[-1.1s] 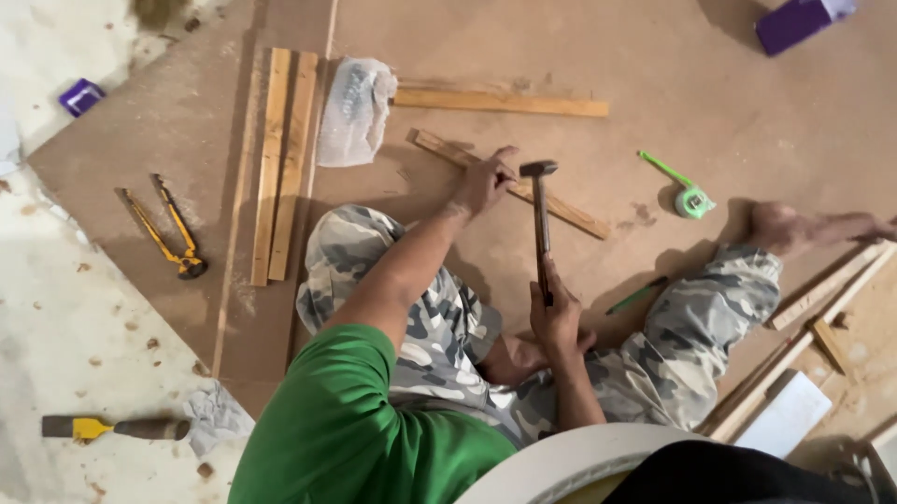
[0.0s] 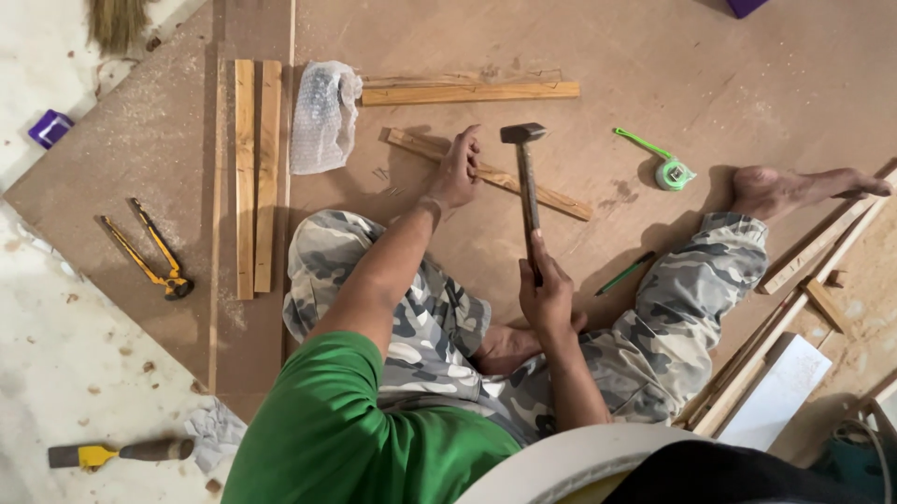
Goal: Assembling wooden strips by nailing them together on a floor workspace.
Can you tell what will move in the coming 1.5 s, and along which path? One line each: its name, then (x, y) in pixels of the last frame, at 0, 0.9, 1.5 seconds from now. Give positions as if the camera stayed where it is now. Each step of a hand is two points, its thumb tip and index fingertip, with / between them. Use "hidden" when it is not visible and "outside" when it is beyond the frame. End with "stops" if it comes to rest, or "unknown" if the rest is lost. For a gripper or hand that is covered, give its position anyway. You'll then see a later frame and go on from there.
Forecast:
hammer with wooden handle: (530, 196) (521, 270) (521, 272)
short wooden strip: (488, 174) (482, 154) (459, 105)
left hand: (479, 174)/(480, 126) (483, 161)/(482, 148) (446, 115)/(410, 56)
right hand: (525, 262)/(539, 231) (520, 313)/(534, 276) (518, 316)/(534, 277)

